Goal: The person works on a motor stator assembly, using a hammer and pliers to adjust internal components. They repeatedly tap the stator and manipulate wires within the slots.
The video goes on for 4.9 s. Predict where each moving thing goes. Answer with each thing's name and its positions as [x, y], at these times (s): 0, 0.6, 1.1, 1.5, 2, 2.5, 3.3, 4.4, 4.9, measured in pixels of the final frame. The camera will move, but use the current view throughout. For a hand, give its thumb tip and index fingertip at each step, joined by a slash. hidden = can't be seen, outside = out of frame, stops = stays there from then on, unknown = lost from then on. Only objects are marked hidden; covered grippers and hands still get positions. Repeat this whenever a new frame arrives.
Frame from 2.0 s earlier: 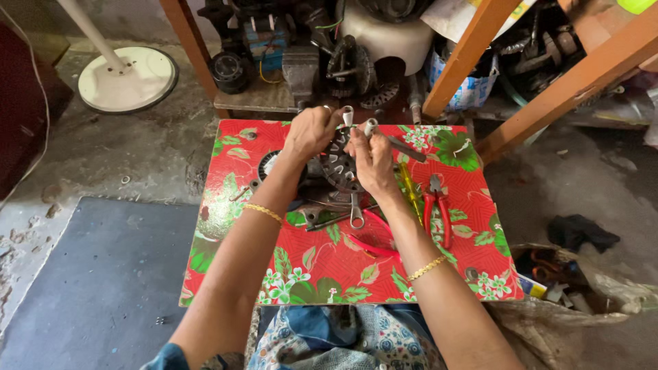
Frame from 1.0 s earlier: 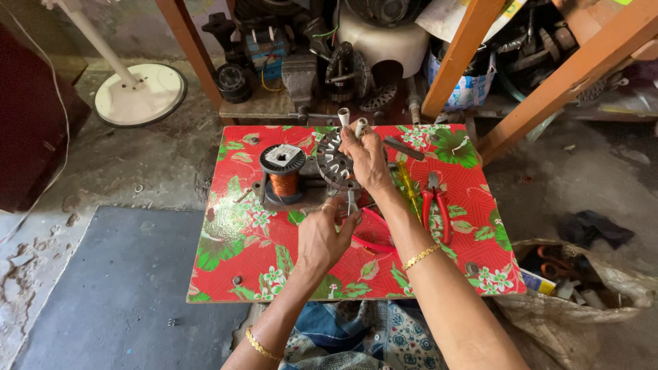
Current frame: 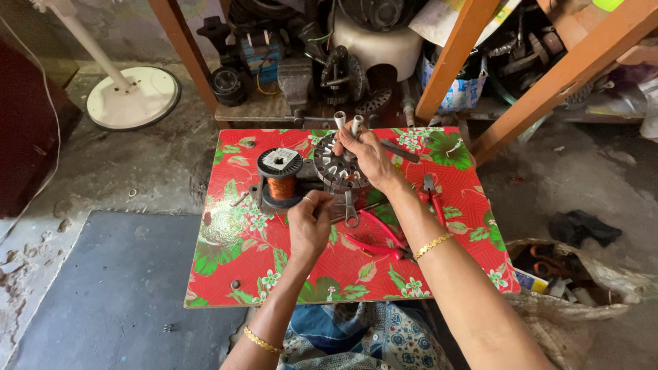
thin copper wire strand: [331, 195] [354, 204] [359, 192] [321, 177] [332, 205] [344, 196] [351, 206] [359, 193] [364, 195]
left hand: [328, 203]/[329, 200] [355, 220]/[364, 212] [360, 208]/[368, 200] [309, 172]/[311, 170] [342, 225]/[341, 225] [351, 199]/[338, 198] [350, 220]/[356, 213] [365, 211]/[372, 207] [370, 202]/[374, 200]

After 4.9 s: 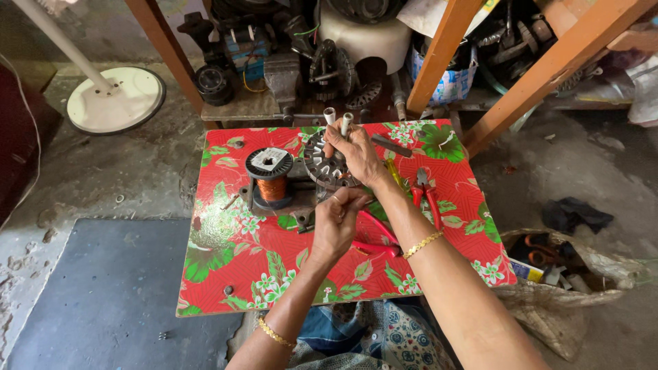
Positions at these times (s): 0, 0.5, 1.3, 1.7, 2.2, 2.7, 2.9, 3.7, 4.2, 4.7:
thin copper wire strand: [355, 192] [312, 191] [337, 189] [331, 193] [348, 209] [326, 197] [322, 216] [329, 195] [348, 195] [326, 219]
left hand: [361, 199]/[365, 197] [311, 194]/[315, 198] [346, 195]/[336, 195] [330, 196]/[328, 192] [354, 228]/[362, 220] [325, 205]/[329, 202] [323, 251]/[328, 248] [330, 204]/[331, 199] [362, 204]/[364, 200] [341, 247]/[333, 246]

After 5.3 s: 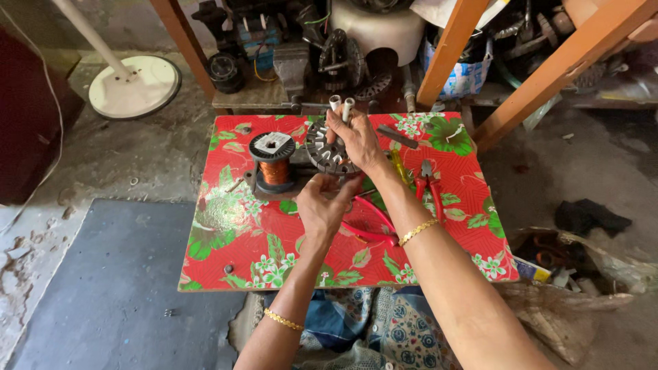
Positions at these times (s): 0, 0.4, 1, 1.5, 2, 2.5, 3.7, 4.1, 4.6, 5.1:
thin copper wire strand: [337, 180] [340, 184] [339, 183] [339, 178] [314, 186] [320, 173] [342, 192] [342, 184] stops
left hand: [355, 181]/[340, 185] [354, 181]/[348, 182] [348, 195]/[350, 192] [344, 179]/[345, 181] [300, 204]/[302, 202] [320, 170]/[320, 177] [353, 200]/[349, 202] [359, 210]/[357, 205] [355, 201]/[355, 190] [357, 199]/[356, 196]

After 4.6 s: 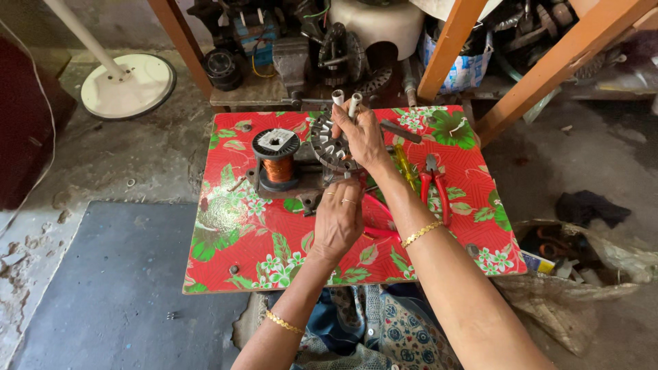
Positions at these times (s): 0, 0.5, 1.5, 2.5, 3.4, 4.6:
thin copper wire strand: [344, 180] [343, 181] [316, 185] [336, 176] [337, 166] [325, 173]
left hand: [358, 198]/[359, 187] [361, 195]/[360, 193] [305, 193]/[315, 213] [335, 180]/[330, 176] [337, 168]/[338, 171] [323, 178]/[323, 179]

